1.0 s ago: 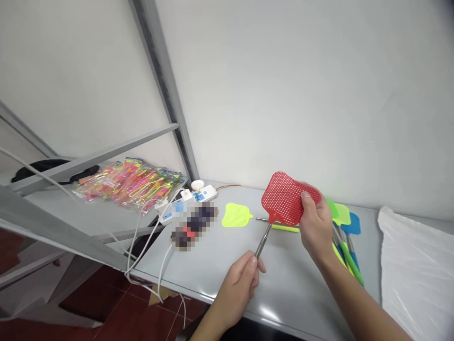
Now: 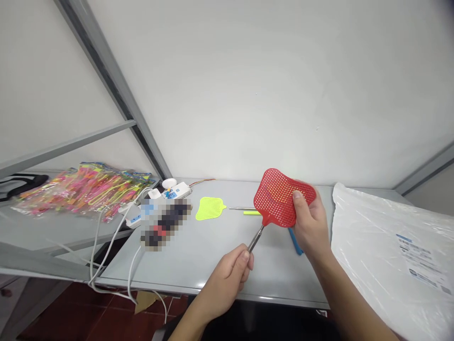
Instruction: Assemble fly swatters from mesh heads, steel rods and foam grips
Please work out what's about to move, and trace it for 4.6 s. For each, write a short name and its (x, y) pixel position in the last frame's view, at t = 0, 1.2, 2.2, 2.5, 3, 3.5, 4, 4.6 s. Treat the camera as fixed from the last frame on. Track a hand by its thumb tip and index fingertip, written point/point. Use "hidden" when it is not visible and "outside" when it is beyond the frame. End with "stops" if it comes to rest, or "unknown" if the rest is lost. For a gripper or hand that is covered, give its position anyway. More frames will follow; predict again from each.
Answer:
red mesh swatter head: (281, 198) (312, 185) (402, 158) (431, 148) hidden hidden hidden hidden
steel rod with red grip: (249, 250) (265, 234) (295, 214) (305, 212) (310, 209) (306, 218) (301, 222) (298, 222)
left hand: (247, 252)/(249, 272) (257, 242)/(252, 259) (245, 242)/(236, 254) (233, 242)/(223, 254) (225, 239)/(216, 250) (230, 245)/(221, 256) (219, 241)/(215, 253) (211, 238)/(213, 245)
right hand: (297, 191)/(291, 183) (272, 217)/(268, 228) (291, 210)/(283, 216) (319, 199)/(309, 208) (314, 203)/(305, 209) (299, 211)/(289, 220) (311, 210)/(302, 218) (301, 207)/(298, 223)

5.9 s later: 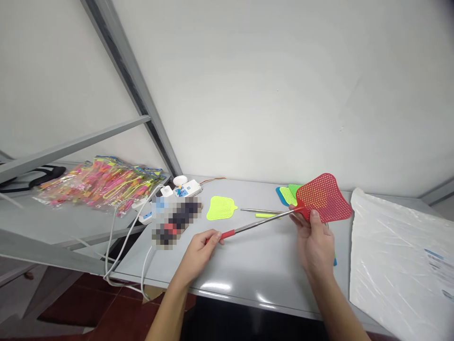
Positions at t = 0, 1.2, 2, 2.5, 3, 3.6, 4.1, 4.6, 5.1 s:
red mesh swatter head: (323, 199) (298, 210) (308, 179) (313, 193) (311, 191) (310, 190) (313, 191) (315, 195) (315, 195)
steel rod with red grip: (248, 226) (247, 234) (322, 225) (323, 228) (322, 227) (322, 226) (324, 225) stops
left hand: (220, 235)/(222, 248) (236, 240)/(237, 244) (276, 228)/(280, 237) (240, 212)/(240, 217) (272, 223)/(273, 226) (319, 220)/(317, 217) (317, 222)/(317, 217) (296, 222)/(295, 222) (256, 224)/(255, 220)
right hand: (315, 213)/(303, 210) (295, 217)/(292, 212) (323, 222)/(320, 214) (325, 216)/(323, 219) (323, 215)/(321, 216) (324, 215)/(321, 215) (322, 215)/(324, 218) (324, 213)/(324, 216) (260, 209)/(260, 210)

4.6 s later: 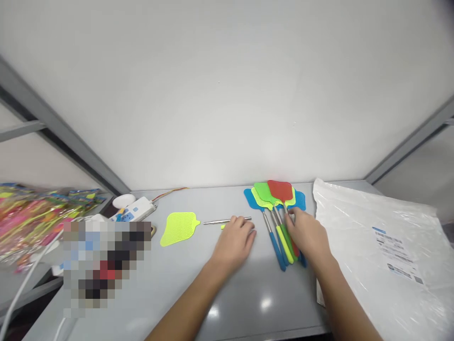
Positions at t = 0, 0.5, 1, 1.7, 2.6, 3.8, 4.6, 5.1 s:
neon yellow mesh swatter head: (179, 227) (179, 227) (179, 227) (179, 227) (179, 227) (171, 223) (245, 231) (272, 221)
telescopic steel rod: (227, 221) (222, 219) (240, 193) (231, 215) (170, 254) (165, 261) (230, 287) (246, 276)
neon yellow foam grip: (224, 226) (224, 226) (235, 236) (218, 252) (168, 277) (153, 315) outside (234, 337)
left hand: (259, 231)/(259, 230) (217, 243)/(216, 237) (223, 244)/(225, 239) (214, 257)/(219, 251) (144, 296)/(155, 306) (148, 269)/(156, 286) (216, 322)/outside (238, 303)/(251, 330)
right hand: (285, 214)/(287, 216) (223, 222)/(223, 222) (230, 205)/(229, 205) (210, 239)/(205, 248) (147, 233)/(149, 265) (165, 224)/(174, 221) (248, 236)/(244, 232) (279, 226)/(272, 223)

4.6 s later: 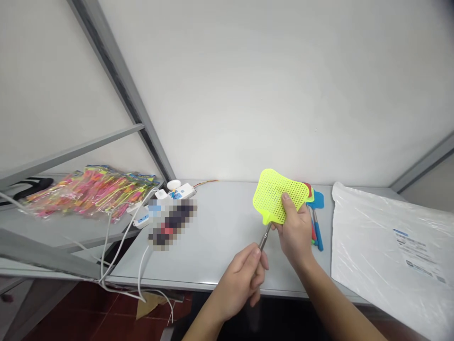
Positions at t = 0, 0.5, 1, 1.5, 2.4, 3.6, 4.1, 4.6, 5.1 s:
neon yellow mesh swatter head: (279, 196) (300, 191) (270, 187) (257, 185) (322, 175) (371, 150) (380, 144) (382, 152) (384, 160)
telescopic steel rod: (262, 242) (277, 237) (253, 225) (241, 217) (281, 209) (294, 198) (297, 193) (317, 192) (307, 198)
neon yellow foam grip: (252, 273) (268, 270) (237, 258) (222, 252) (244, 239) hidden hidden (227, 221) (241, 221)
left hand: (259, 248)/(267, 267) (273, 242)/(281, 262) (250, 225)/(253, 243) (244, 213)/(248, 223) (276, 214)/(270, 227) (243, 226)/(235, 238) (238, 222)/(236, 234) (234, 222)/(232, 233) (240, 220)/(242, 231)
right hand: (284, 194)/(280, 196) (307, 190)/(300, 192) (271, 186)/(269, 191) (257, 185)/(257, 192) (296, 195)/(288, 201) (310, 186)/(305, 191) (296, 191)/(291, 194) (304, 195)/(298, 200) (273, 206)/(266, 209)

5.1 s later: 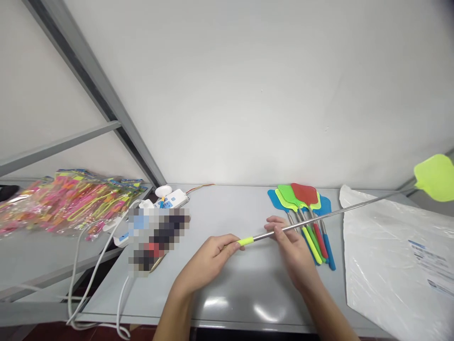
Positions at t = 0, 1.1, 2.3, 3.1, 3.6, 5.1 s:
red mesh swatter head: (305, 194) (305, 194) (305, 194) (314, 190) (305, 191) (216, 192)
steel rod with red grip: (316, 227) (316, 227) (316, 227) (316, 222) (307, 217) (251, 204)
neon yellow mesh swatter head: (436, 177) (330, 198) (287, 174) (297, 187) (287, 189) (211, 207)
telescopic steel rod: (323, 217) (265, 230) (289, 206) (303, 211) (296, 212) (241, 213)
neon yellow foam grip: (241, 243) (224, 248) (293, 235) (310, 241) (304, 233) (264, 216)
bunch of colorful fly swatters: (303, 221) (303, 221) (303, 221) (313, 214) (299, 216) (240, 210)
left hand: (240, 244)/(243, 256) (225, 248)/(228, 261) (294, 224)/(295, 237) (311, 221)/(310, 229) (291, 231)/(297, 239) (249, 258)/(248, 238)
right hand: (281, 226)/(271, 228) (304, 207)/(285, 202) (346, 203)/(341, 191) (320, 227)/(315, 219) (299, 226)/(308, 210) (261, 265)/(257, 239)

